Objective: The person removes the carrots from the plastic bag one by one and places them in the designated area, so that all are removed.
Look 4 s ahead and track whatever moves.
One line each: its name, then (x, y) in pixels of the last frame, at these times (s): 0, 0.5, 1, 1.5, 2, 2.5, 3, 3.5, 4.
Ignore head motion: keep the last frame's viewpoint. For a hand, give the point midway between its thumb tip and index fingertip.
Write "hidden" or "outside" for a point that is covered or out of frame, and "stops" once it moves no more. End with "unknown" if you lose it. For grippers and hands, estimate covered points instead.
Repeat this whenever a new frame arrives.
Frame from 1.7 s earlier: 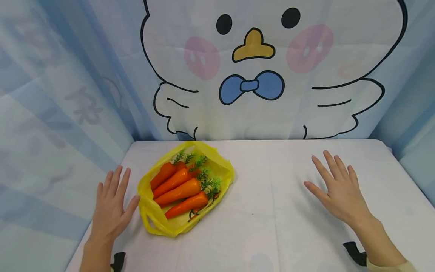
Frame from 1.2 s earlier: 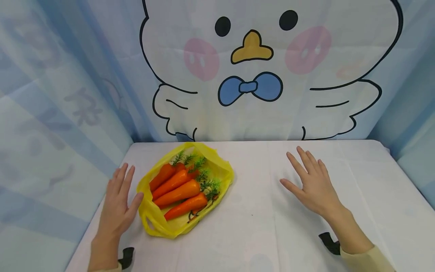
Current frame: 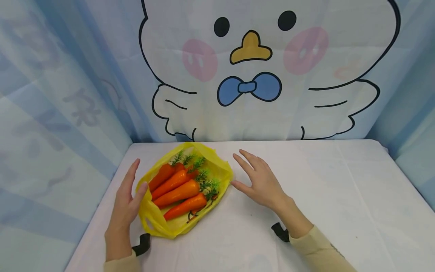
left hand: (146, 171) (150, 171) (151, 172) (154, 172) stops
right hand: (234, 169) (219, 172) (198, 179) (185, 186) (182, 192) (183, 193) (184, 192) (186, 192) (191, 189)

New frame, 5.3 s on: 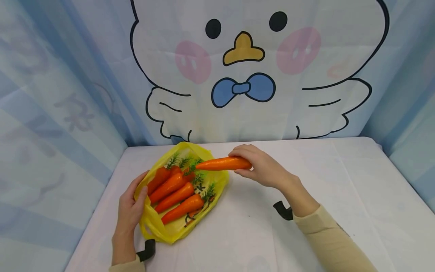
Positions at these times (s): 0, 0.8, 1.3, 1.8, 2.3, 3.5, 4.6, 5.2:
orange carrot with green top: (226, 163) (249, 156) (253, 157) (252, 154) stops
right hand: (234, 165) (255, 158) (258, 156) (257, 154) (256, 154) (258, 151) (239, 150) (219, 161)

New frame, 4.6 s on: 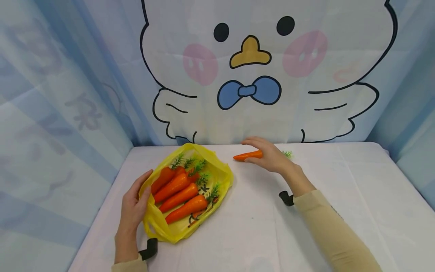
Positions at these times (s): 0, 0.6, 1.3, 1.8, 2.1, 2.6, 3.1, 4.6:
orange carrot with green top: (188, 209) (188, 209) (188, 209) (188, 209) (188, 209) (188, 209) (188, 209) (221, 168)
right hand: (244, 152) (224, 162) (208, 173) (198, 184) (194, 191) (193, 204) (195, 207) (232, 168)

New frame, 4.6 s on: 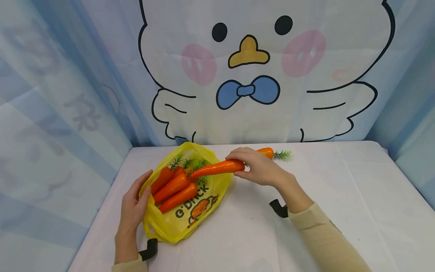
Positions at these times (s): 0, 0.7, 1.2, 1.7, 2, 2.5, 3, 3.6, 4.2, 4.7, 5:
orange carrot with green top: (220, 168) (250, 159) (255, 162) stops
right hand: (231, 168) (259, 161) (264, 162) (265, 163) (265, 164) (264, 164) (264, 164) (263, 160) (249, 159) (232, 160) (216, 165)

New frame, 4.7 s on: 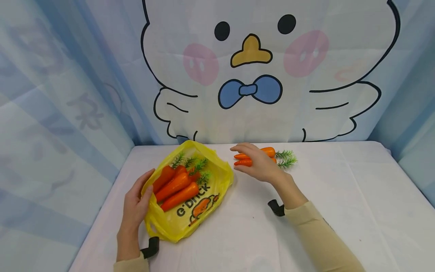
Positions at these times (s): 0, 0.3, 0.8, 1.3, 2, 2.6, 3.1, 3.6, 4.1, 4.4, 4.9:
orange carrot with green top: (174, 185) (174, 185) (174, 185) (174, 185) (174, 185) (173, 186) (173, 186) (174, 186) (175, 185) (177, 184) (185, 181)
right hand: (234, 159) (218, 165) (199, 174) (184, 178) (177, 180) (178, 181) (179, 182) (180, 183) (182, 182) (186, 180) (196, 177)

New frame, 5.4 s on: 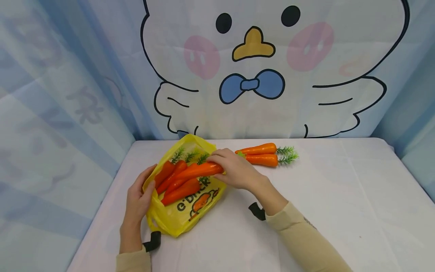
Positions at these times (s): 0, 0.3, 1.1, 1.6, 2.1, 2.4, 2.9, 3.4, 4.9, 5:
orange carrot with green top: (200, 170) (213, 165) (241, 161) (253, 161) (258, 165) (259, 167) (258, 170) (259, 170) (256, 169) (256, 169)
right hand: (212, 169) (223, 165) (249, 162) (262, 163) (267, 166) (268, 167) (267, 169) (269, 169) (243, 164) (239, 165)

